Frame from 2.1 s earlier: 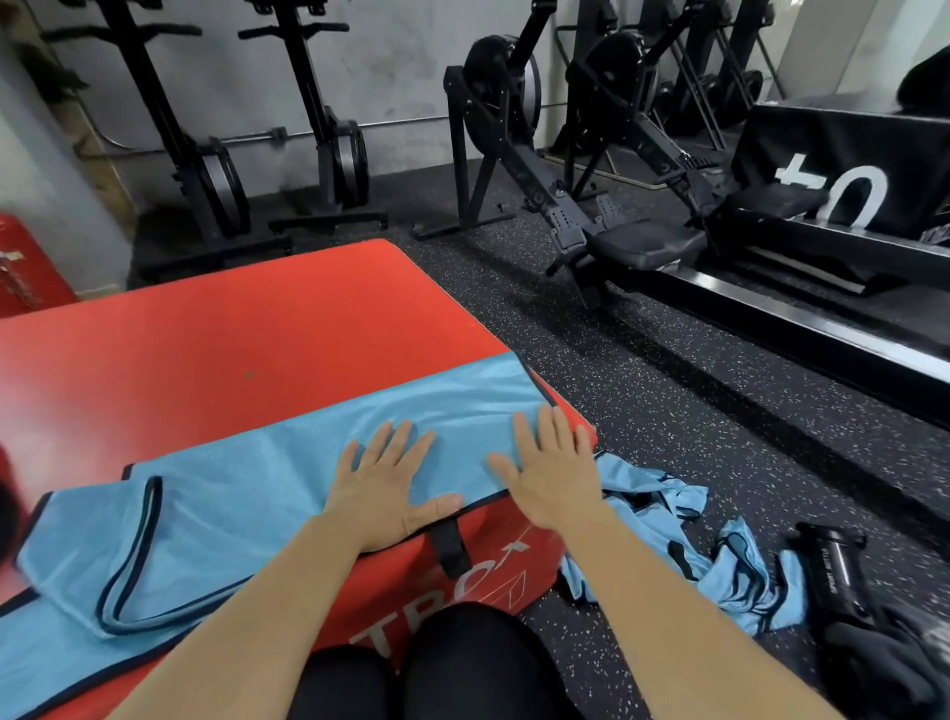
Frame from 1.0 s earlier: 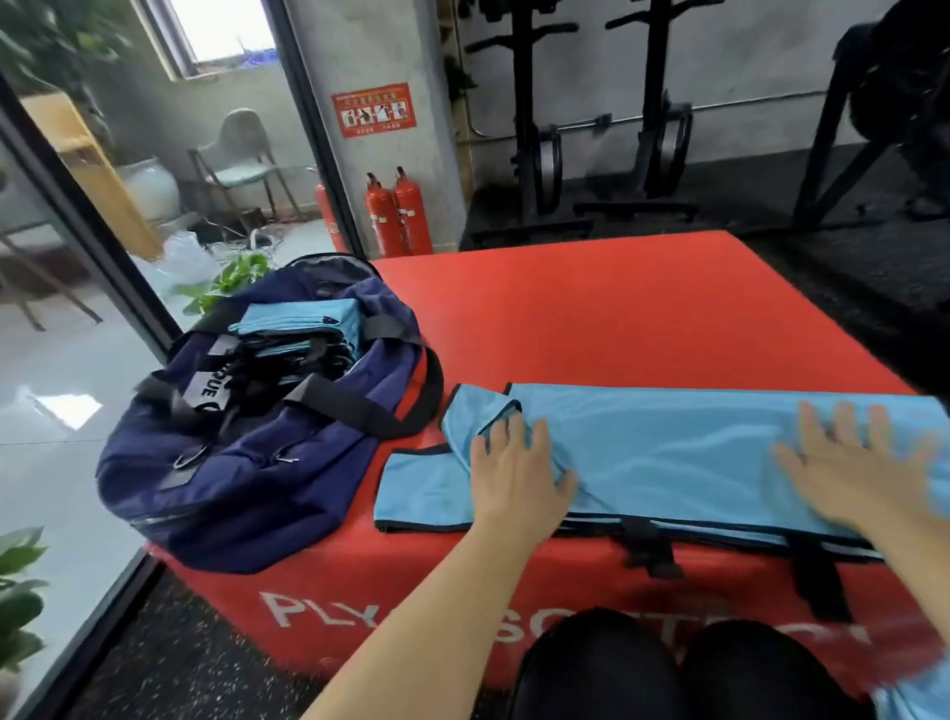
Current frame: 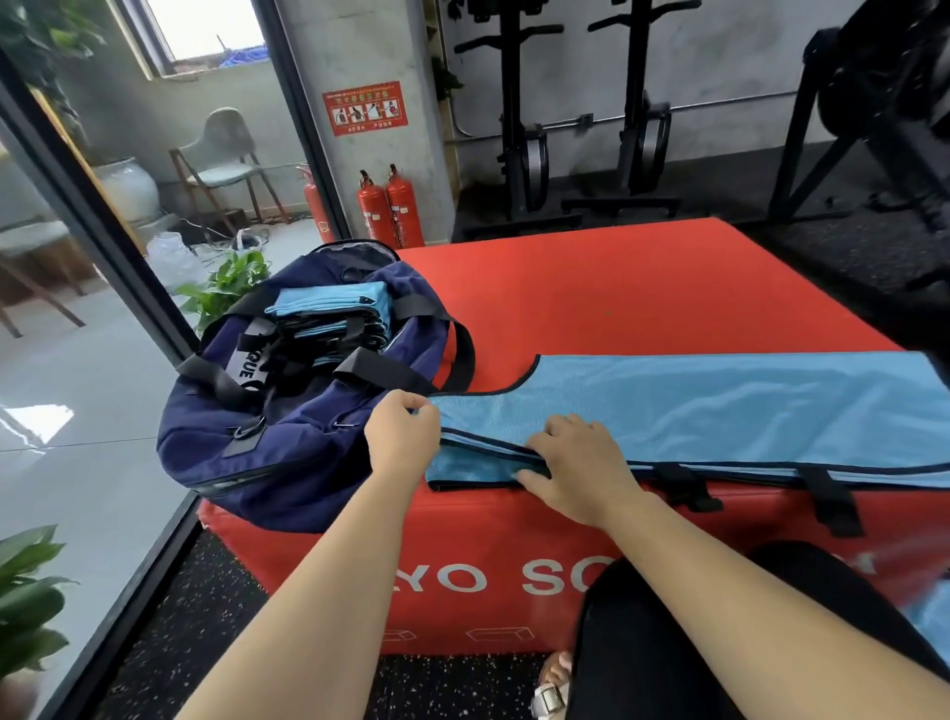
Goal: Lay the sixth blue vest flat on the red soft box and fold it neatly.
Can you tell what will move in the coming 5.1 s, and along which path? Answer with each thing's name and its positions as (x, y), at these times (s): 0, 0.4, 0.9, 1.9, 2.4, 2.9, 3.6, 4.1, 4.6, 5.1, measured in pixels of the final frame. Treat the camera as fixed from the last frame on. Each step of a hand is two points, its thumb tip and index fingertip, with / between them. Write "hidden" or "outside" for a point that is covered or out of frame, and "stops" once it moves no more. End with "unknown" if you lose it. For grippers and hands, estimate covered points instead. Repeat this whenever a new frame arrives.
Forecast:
light blue vest with black trim: (683, 416) (695, 418) (718, 420) (696, 417) (685, 420) (729, 426) (769, 428) (816, 431) (816, 413) (824, 418)
left hand: (423, 412)/(434, 405) (430, 474)/(437, 472) (474, 429)/(468, 412) (674, 449)/(643, 387) (597, 416)/(558, 375) (443, 468)/(424, 466) (532, 382)/(526, 393) (707, 445)/(653, 378) (712, 474)/(663, 380) (731, 483)/(730, 393)
right hand: (516, 464)/(528, 445) (580, 500)/(576, 495) (623, 431)/(631, 393) (720, 425)/(757, 385) (720, 431)/(753, 385) (582, 487)/(593, 430) (528, 445)/(547, 373) (733, 353)/(752, 359) (926, 360)/(918, 360) outside

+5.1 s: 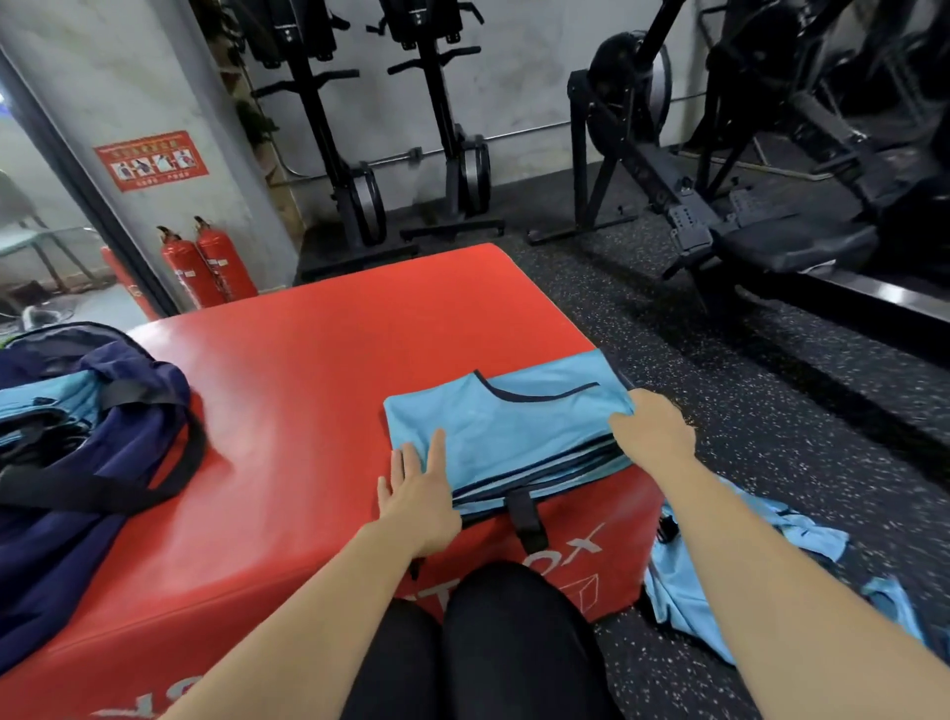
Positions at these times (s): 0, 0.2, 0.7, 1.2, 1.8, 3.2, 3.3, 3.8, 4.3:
light blue vest with black trim: (512, 430) (515, 428) (528, 439) (509, 450) (425, 424) (456, 421) (446, 413) (349, 407) (368, 421)
left hand: (436, 513)/(434, 424) (482, 503)/(442, 422) (498, 473)/(458, 421) (406, 416)/(389, 425) (332, 399)/(318, 406) (488, 337)/(491, 333) (476, 333)/(479, 318) (347, 336)/(359, 329) (295, 417)/(327, 415)
right hand: (623, 416)/(624, 406) (621, 413)/(622, 398) (661, 418)/(665, 401) (558, 445)/(568, 403) (437, 420)/(468, 380) (520, 400)/(551, 392) (520, 391)/(549, 385) (359, 415)/(363, 399) (312, 473)/(345, 470)

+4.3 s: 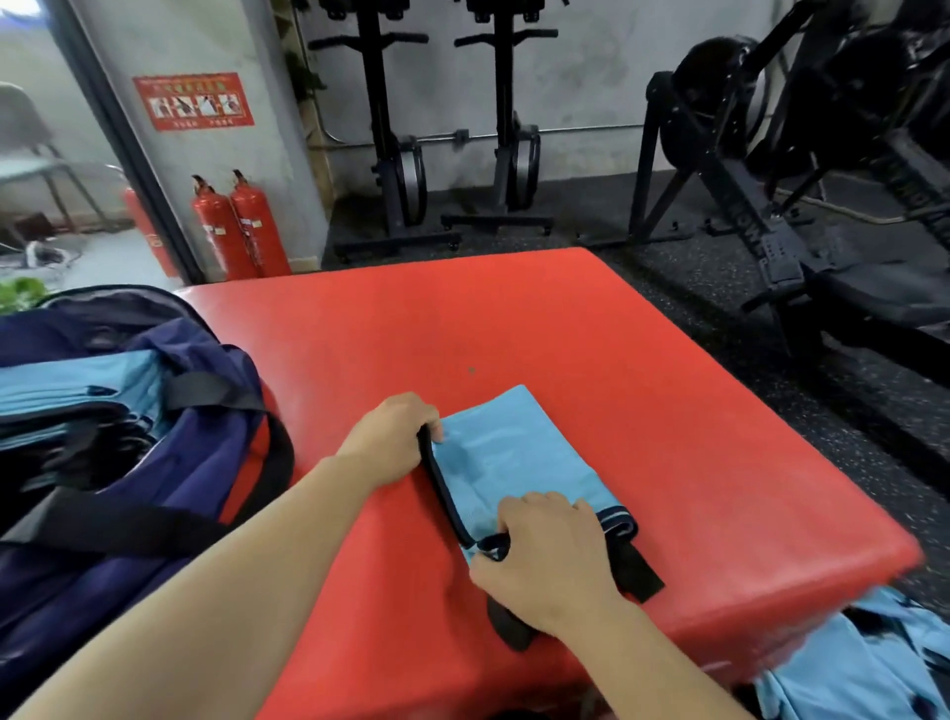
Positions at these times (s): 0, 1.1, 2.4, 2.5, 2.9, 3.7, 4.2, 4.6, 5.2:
light blue vest with black trim: (512, 468) (524, 498) (522, 460) (522, 459) (507, 460) (513, 459) (507, 466) (517, 506) (422, 567)
left hand: (400, 441)/(439, 443) (457, 455)/(445, 443) (480, 452)/(460, 404) (465, 458)/(472, 428) (433, 447)/(459, 438) (499, 481)/(480, 426) (470, 478)/(440, 455) (513, 524)/(494, 510) (349, 611)/(354, 603)
right hand: (470, 546)/(504, 541) (549, 448)/(546, 376) (581, 404)/(565, 396) (586, 408)/(570, 400) (595, 488)/(571, 467) (508, 483)/(520, 425) (523, 481)/(520, 433) (549, 522)/(553, 465) (486, 583)/(475, 574)

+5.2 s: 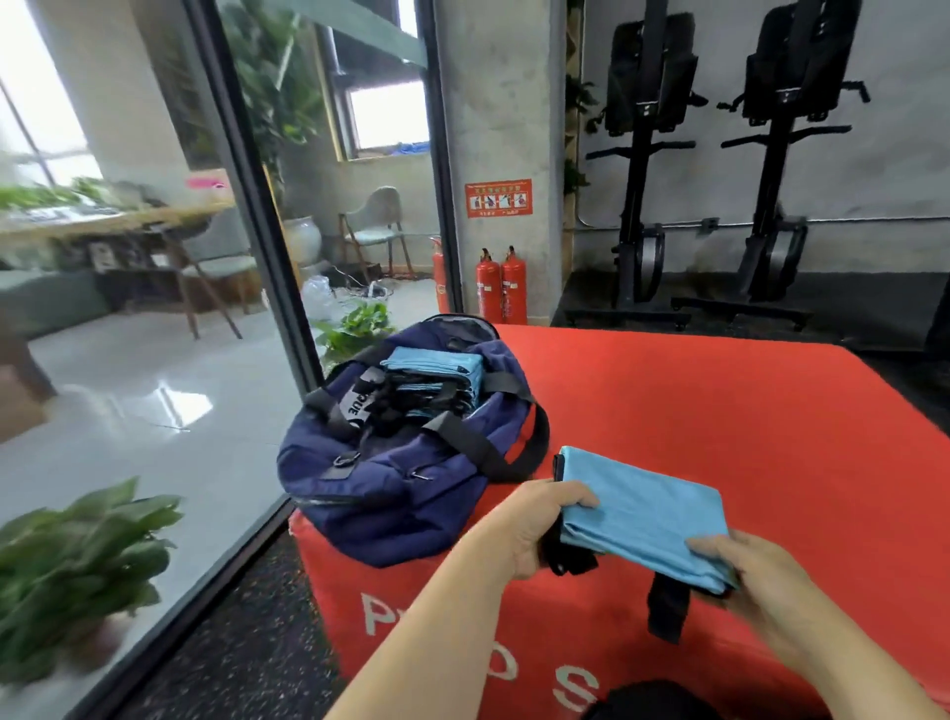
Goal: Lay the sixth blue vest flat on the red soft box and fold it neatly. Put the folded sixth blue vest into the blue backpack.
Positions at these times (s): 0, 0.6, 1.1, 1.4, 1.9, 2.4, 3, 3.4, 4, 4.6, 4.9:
light blue vest with black trim: (643, 517) (361, 376) (388, 434) (395, 426) (413, 423) (405, 424) (410, 426) (411, 426) (415, 424) (403, 413) (403, 413)
left hand: (600, 512)/(601, 512) (342, 397)/(349, 401) (364, 448)/(365, 446) (366, 440)/(369, 423) (423, 423)/(397, 416) (437, 436)/(400, 415) (441, 441)/(404, 414) (442, 437)/(401, 412) (442, 442)/(416, 410) (446, 397)/(449, 342) (442, 414)/(456, 363)
right hand: (685, 554)/(676, 548) (408, 376)/(420, 382) (439, 445)/(443, 446) (439, 443)/(453, 442) (438, 447)/(453, 448) (427, 433)/(440, 435) (451, 406)/(456, 420) (433, 414)/(454, 427) (443, 395)/(423, 366) (478, 386)/(478, 357) (491, 379)/(490, 362)

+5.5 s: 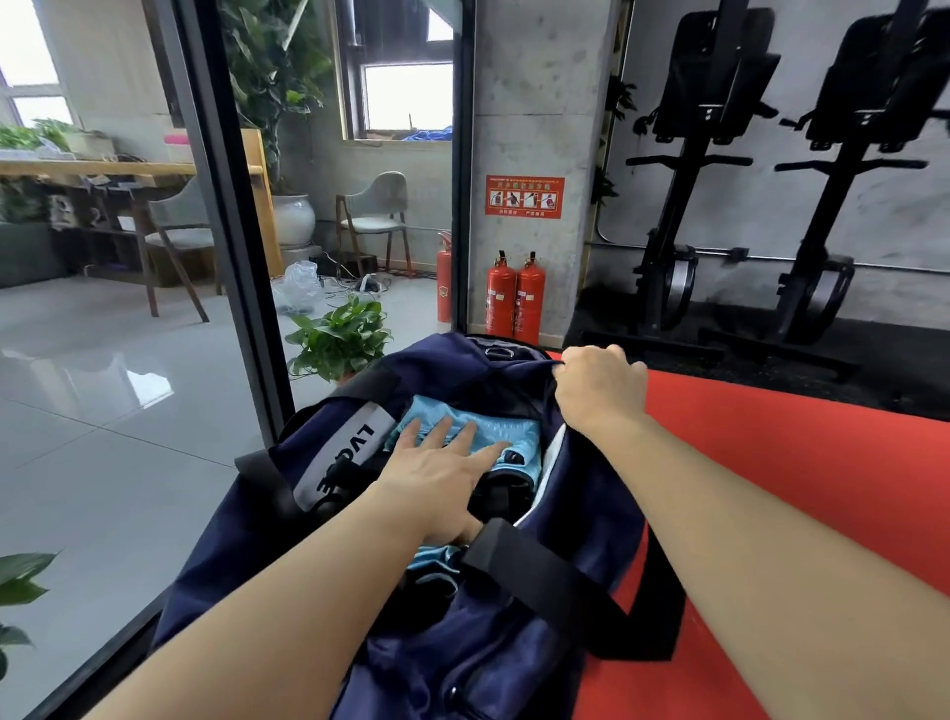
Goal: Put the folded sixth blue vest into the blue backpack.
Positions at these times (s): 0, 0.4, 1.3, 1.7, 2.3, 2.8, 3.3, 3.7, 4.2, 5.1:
light blue vest with black trim: (433, 561) (433, 561) (433, 561) (433, 561) (433, 561) (378, 585) (376, 620) (356, 645) (390, 606) (401, 609)
navy blue backpack: (423, 542) (414, 552) (424, 565) (429, 551) (420, 553) (406, 606) (401, 639) (394, 682) (394, 661) (399, 682)
left hand: (481, 515)/(507, 429) (488, 527)/(507, 424) (477, 512)/(506, 409) (355, 408)/(379, 373) (363, 383)/(397, 380) (374, 620)/(336, 511) (305, 649)/(288, 533) (287, 628)/(283, 539) (287, 627)/(299, 544) (394, 550)/(395, 548)
right hand: (568, 364)/(565, 370) (559, 444)/(551, 421) (563, 435)/(571, 399) (435, 483)/(427, 427) (444, 479)/(434, 431) (445, 646)/(444, 553) (455, 671)/(465, 600) (410, 607)/(436, 595) (375, 667)/(352, 573) (446, 575)/(462, 562)

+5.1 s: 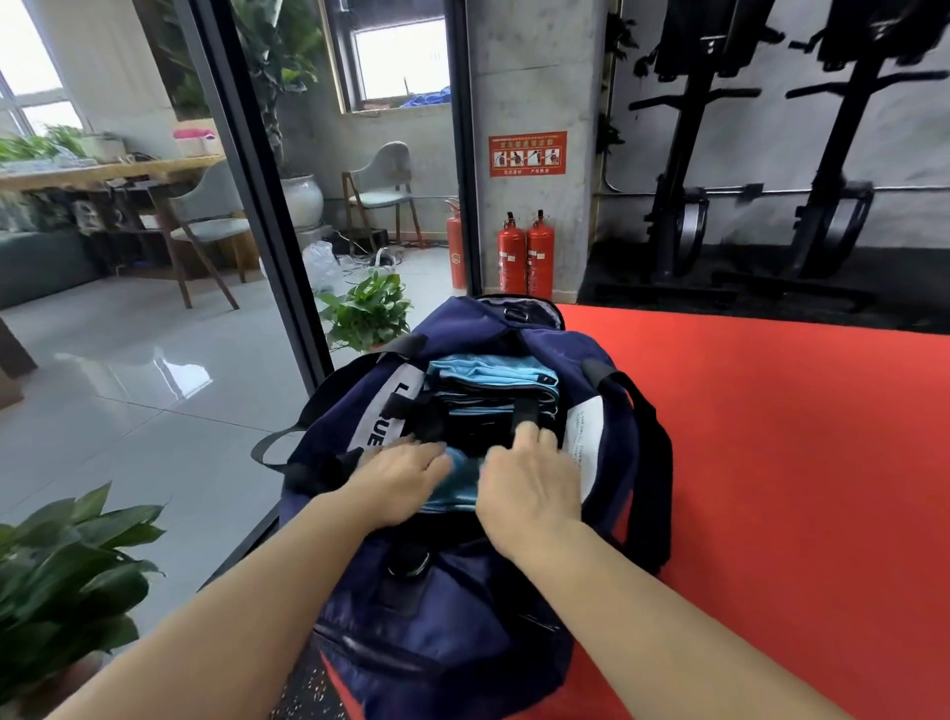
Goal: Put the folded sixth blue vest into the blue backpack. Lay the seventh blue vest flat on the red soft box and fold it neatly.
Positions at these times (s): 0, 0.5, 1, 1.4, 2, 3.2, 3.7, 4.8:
light blue vest with black trim: (457, 480) (472, 477) (485, 493) (477, 526) hidden hidden hidden hidden
left hand: (445, 456)/(444, 459) (481, 507)/(461, 448) (445, 456)/(439, 492) (774, 510)/(746, 413) outside outside outside unknown
right hand: (486, 462)/(497, 458) (484, 519)/(497, 451) (514, 491)/(540, 467) (810, 529)/(807, 411) outside outside outside unknown

